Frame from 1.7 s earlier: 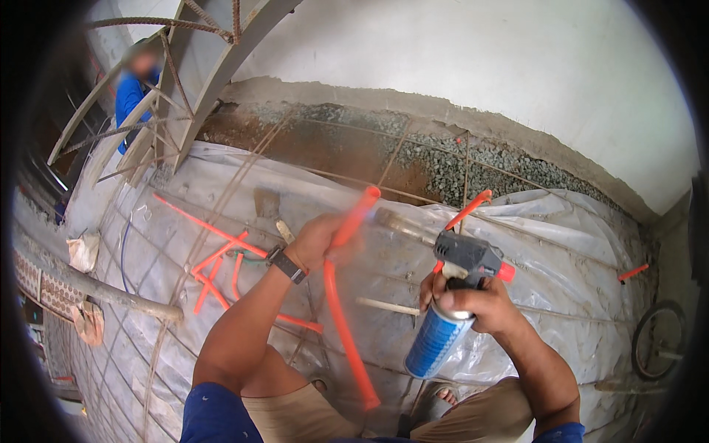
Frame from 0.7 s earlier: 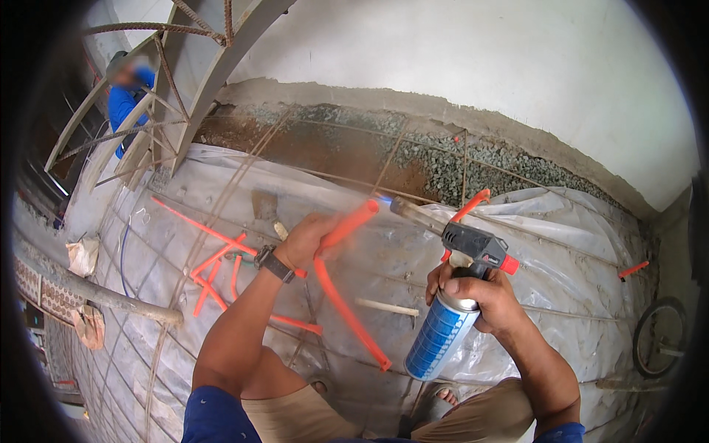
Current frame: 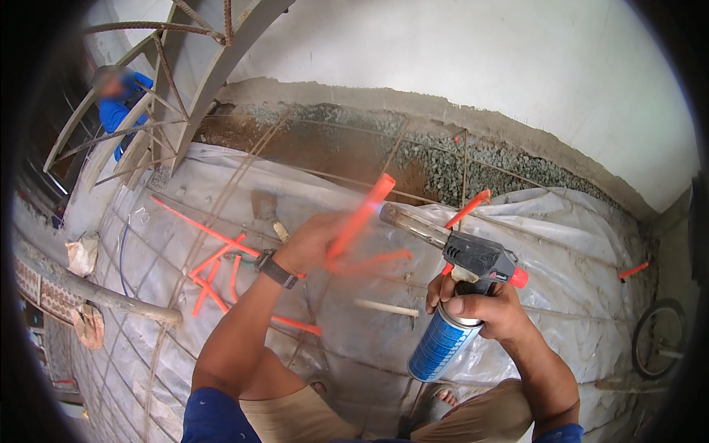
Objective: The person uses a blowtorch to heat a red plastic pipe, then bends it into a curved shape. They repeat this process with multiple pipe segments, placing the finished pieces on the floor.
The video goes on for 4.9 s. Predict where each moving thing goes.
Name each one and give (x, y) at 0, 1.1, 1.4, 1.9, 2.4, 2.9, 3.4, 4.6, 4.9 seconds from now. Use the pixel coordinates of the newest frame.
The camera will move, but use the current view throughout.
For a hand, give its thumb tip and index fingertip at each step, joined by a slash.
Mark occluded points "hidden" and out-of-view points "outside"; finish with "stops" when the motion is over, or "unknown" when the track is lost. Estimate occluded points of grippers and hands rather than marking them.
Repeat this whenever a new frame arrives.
blowtorch with blue gas canister: (463, 299) (448, 282) (444, 286) (441, 290) (457, 291) (460, 280) (470, 272) (455, 269) (431, 298)
bent red plastic pipe: (333, 261) (317, 256) (320, 257) (334, 250) (351, 240) (351, 237) (338, 263) (311, 272) (332, 240)
left hand: (345, 213)/(360, 231) (366, 219)/(350, 209) (371, 219)/(351, 207) (372, 222)/(352, 207) (353, 217)/(363, 207) (357, 215)/(370, 204) (367, 212)/(371, 201) (336, 218)/(334, 226) (364, 228)/(361, 230)
right hand: (454, 303)/(448, 295) (431, 286)/(431, 278) (424, 291)/(423, 282) (427, 289)/(428, 282) (442, 289)/(437, 280) (453, 277)/(448, 271) (458, 267)/(455, 264) (446, 264)/(439, 261) (417, 297)/(414, 289)

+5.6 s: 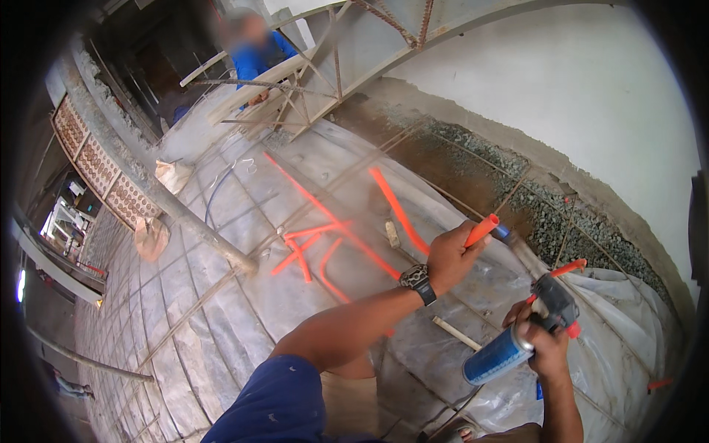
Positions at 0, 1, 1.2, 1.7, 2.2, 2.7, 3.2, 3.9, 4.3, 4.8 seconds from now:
bent red plastic pipe: (427, 250) (421, 249) (419, 245) (444, 237) (459, 260) (456, 274) (457, 270) (439, 243) (426, 245) (421, 238)
left hand: (487, 237)/(477, 235) (490, 234)/(483, 225) (489, 232)/(481, 226) (488, 232)/(473, 241) (483, 241)/(469, 252) (484, 244)/(470, 254) (486, 242)/(476, 250) (489, 240)/(481, 236) (485, 232)/(481, 215) (479, 233)/(482, 219)
right hand: (525, 327)/(523, 319) (519, 329)/(519, 322) (516, 324)/(518, 314) (516, 334)/(516, 325) (522, 321)/(520, 318) (511, 334)/(511, 325) (510, 325)/(517, 310) (511, 332)/(516, 318) (510, 336)/(513, 322) (511, 330)/(517, 318)

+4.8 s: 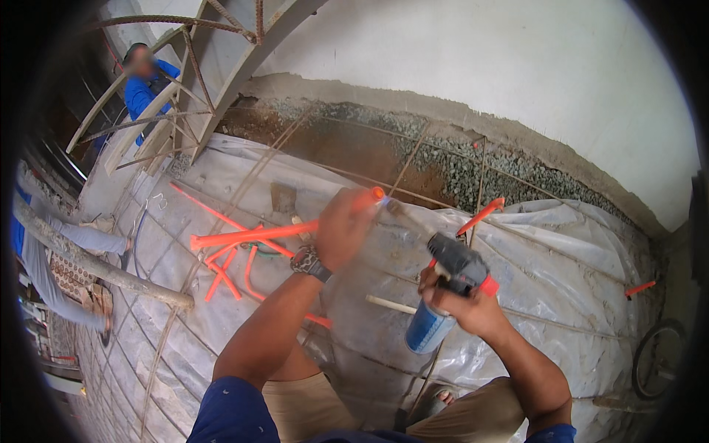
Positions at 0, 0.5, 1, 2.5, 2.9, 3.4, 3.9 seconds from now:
blowtorch with blue gas canister: (444, 290) (447, 285) (442, 306) (450, 291) (468, 272) stops
bent red plastic pipe: (308, 227) (315, 222) (363, 237) (338, 265) (319, 261) (318, 260) (327, 262)
left hand: (366, 205)/(366, 190) (370, 216)/(367, 209) (368, 217)/(361, 218) (378, 222)/(373, 223) (367, 221)/(372, 216) (357, 209)/(365, 212) (343, 184)/(353, 174)
right hand: (427, 295)/(429, 280) (430, 292)/(429, 282) (428, 320)/(425, 300) (441, 290)/(441, 282) (459, 267)/(458, 259) stops

